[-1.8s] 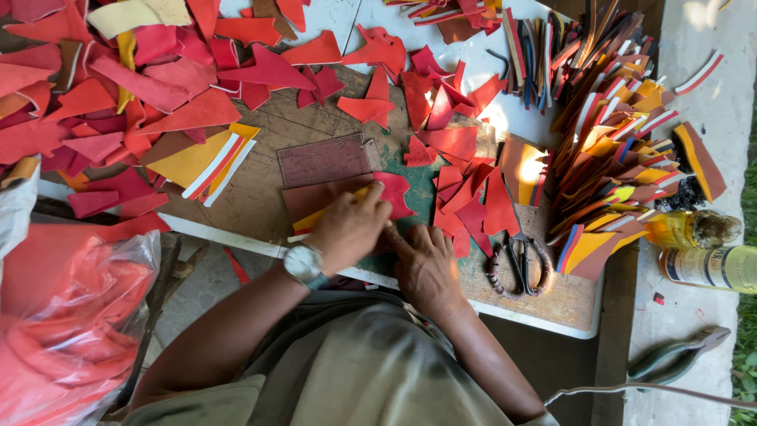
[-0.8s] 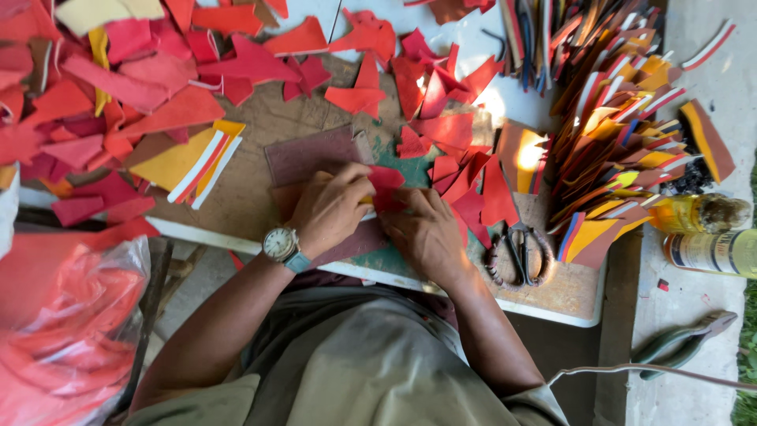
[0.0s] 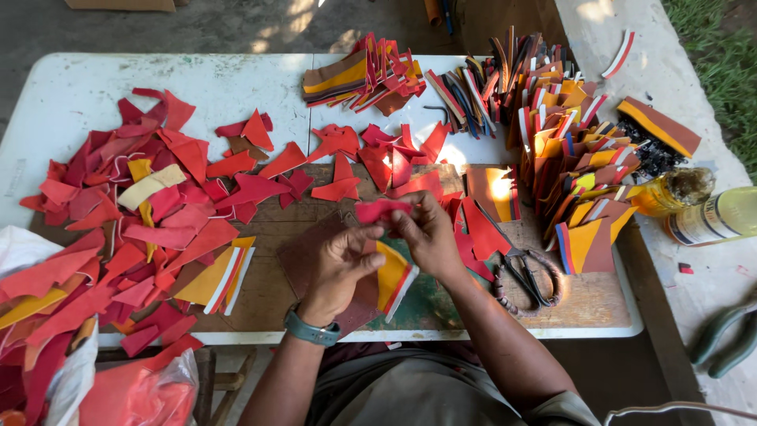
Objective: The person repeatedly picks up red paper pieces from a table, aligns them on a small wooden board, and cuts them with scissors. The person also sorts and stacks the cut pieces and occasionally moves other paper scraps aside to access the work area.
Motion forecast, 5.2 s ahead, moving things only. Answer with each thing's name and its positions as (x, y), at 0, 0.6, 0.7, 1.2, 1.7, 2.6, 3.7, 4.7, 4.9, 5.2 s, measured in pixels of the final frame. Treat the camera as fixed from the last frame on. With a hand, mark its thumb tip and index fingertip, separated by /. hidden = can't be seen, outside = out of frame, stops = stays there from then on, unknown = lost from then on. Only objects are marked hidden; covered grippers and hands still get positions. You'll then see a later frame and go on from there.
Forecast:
brown and yellow panel with red and white stripes: (388, 278) (381, 237) (371, 205) (345, 87) (349, 80) (323, 62) stops
brown and yellow panel with pink and black stripes: (493, 193) (493, 193) (493, 193) (493, 193) (493, 193) (493, 193) (426, 161) (298, 274) stops
left hand: (378, 258)/(373, 238) (381, 225)/(380, 211) (370, 204)/(363, 188) (354, 85)/(355, 72) (355, 71)/(346, 48) (314, 188)/(307, 172) (407, 144)/(406, 130) (271, 261)/(264, 262) (273, 258)/(255, 256) (233, 236)/(231, 238)
right hand: (396, 213)/(396, 207) (394, 224)/(391, 208) (400, 229)/(400, 207) (411, 254)/(408, 237) (410, 254)/(407, 242) (442, 261)/(438, 246) (461, 262)/(469, 233) (341, 321)/(330, 287) (340, 320)/(335, 289) (344, 317)/(342, 293)

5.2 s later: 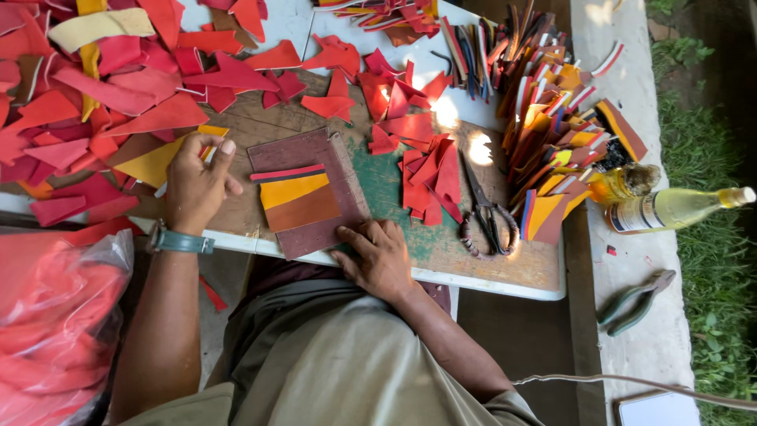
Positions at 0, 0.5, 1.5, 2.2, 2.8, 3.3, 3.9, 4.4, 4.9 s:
brown and yellow panel with pink and black stripes: (297, 198) (297, 198) (302, 196) (301, 192) (297, 192) (298, 194) (286, 180) (305, 156) (267, 155)
long red triangular scrap: (447, 174) (447, 174) (447, 174) (447, 174) (487, 144) (337, 184) (384, 170) stops
left hand: (233, 142)/(225, 147) (247, 155)/(243, 177) (287, 213)/(268, 155) (293, 209)/(274, 169) (288, 211)/(269, 173) (289, 212)/(265, 168) (241, 170)/(227, 160) (145, 110)/(136, 95) (105, 80)/(84, 75)
right hand: (337, 255)/(341, 229) (341, 258)/(342, 235) (370, 236)/(371, 219) (460, 210)/(491, 181) (497, 169)/(499, 168) (355, 194)/(368, 199) (306, 195)/(308, 168) (320, 163)/(318, 147) (284, 151)/(280, 141)

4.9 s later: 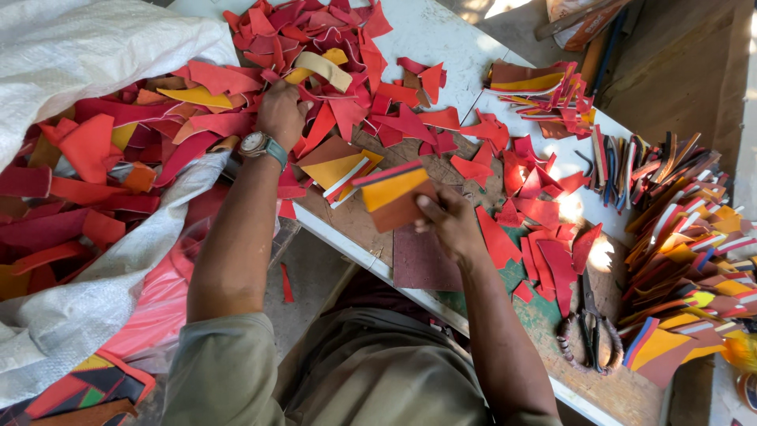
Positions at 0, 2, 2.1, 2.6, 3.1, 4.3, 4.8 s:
brown and yellow panel with pink and black stripes: (397, 196) (330, 172) stops
brown and yellow panel with blue and pink stripes: (656, 350) (699, 363) (643, 315) (405, 237) (402, 243) (319, 192) (310, 186)
beige curved strip: (321, 69) hidden hidden (322, 101) stops
right hand: (422, 199)/(418, 190) (704, 369)/(711, 368) (667, 343)/(684, 329) (469, 249)/(481, 228) (450, 290)/(455, 268) (482, 304)/(487, 291) (649, 348)/(715, 383)

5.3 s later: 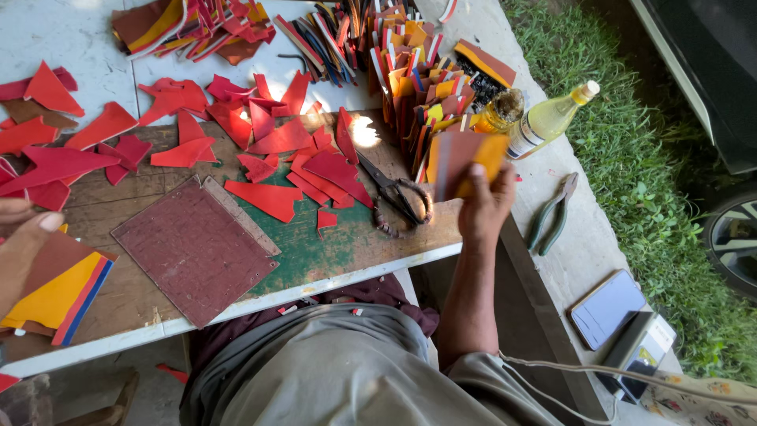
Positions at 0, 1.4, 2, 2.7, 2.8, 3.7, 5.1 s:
brown and yellow panel with white stripes: (467, 164) (157, 274) (156, 276) (153, 278) (145, 284) (144, 269) (133, 268)
long red triangular scrap: (267, 198) (267, 198) (267, 198) (267, 198) (267, 198) (397, 204) (220, 233)
left hand: (52, 216)/(30, 211) (146, 264)/(127, 255) (144, 263)/(121, 263) (142, 261)/(113, 253) (135, 258)/(111, 252) (205, 272)/(192, 242) (207, 283)/(211, 243)
right hand: (476, 167)/(485, 163) (238, 289)/(218, 268) (239, 287)/(229, 269) (268, 252)/(258, 242) (291, 228)/(286, 216) (408, 190)/(406, 170) (253, 209)/(258, 192)

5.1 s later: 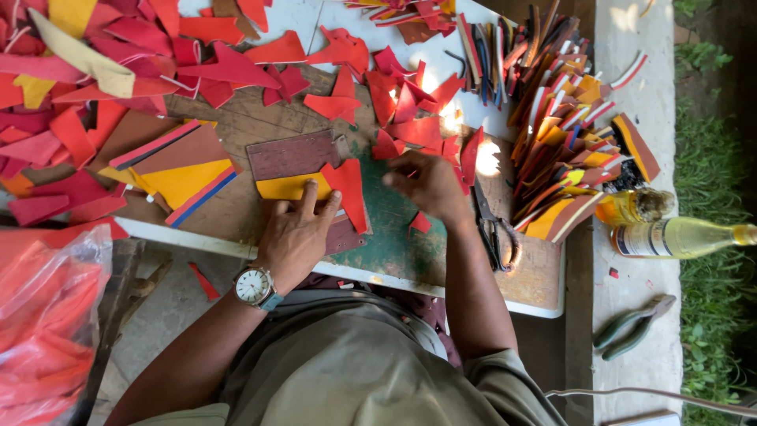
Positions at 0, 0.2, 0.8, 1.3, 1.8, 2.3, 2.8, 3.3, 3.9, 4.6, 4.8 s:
long red triangular scrap: (347, 189) (347, 190) (403, 204) stops
wide red wedge scrap: (418, 131) (418, 131) (418, 131) (422, 129) (395, 157) (343, 182) (344, 189) (399, 187) (442, 160) stops
jagged crimson scrap: (450, 186) (450, 186) (450, 186) (450, 186) (450, 186) (450, 186) (450, 186) (450, 186) (461, 156) (344, 176) (355, 182)
right hand: (385, 181)/(392, 167) (354, 195)/(367, 185) (413, 210)/(418, 203) (415, 142)/(415, 121) (421, 155)/(410, 154) (348, 201)/(364, 182) (356, 244)/(358, 222) (401, 230)/(402, 219) (463, 174)/(480, 155) (357, 201)/(365, 190) (363, 210)/(371, 204)

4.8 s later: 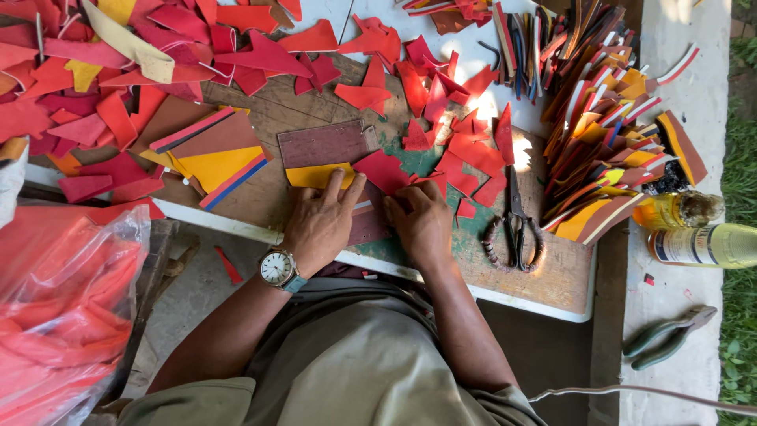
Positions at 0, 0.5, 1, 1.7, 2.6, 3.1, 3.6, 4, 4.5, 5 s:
jagged crimson scrap: (383, 172) (377, 182) (374, 183) (373, 182) (372, 174) (375, 171) (369, 172) (365, 171) (367, 167) (372, 181)
left hand: (343, 212)/(358, 175) (347, 215)/(358, 176) (346, 213)/(359, 177) (364, 208)/(360, 182) (317, 178)/(354, 168) (315, 175)/(348, 163) (325, 195)/(345, 178) stops
right hand: (389, 200)/(398, 195) (383, 234)/(383, 220) (384, 235)/(384, 225) (378, 269)/(375, 243) (354, 213)/(351, 197) (355, 209)/(346, 195) (374, 199)/(373, 180) (371, 194)/(374, 175) (371, 199)/(373, 180) (373, 257)/(379, 223)

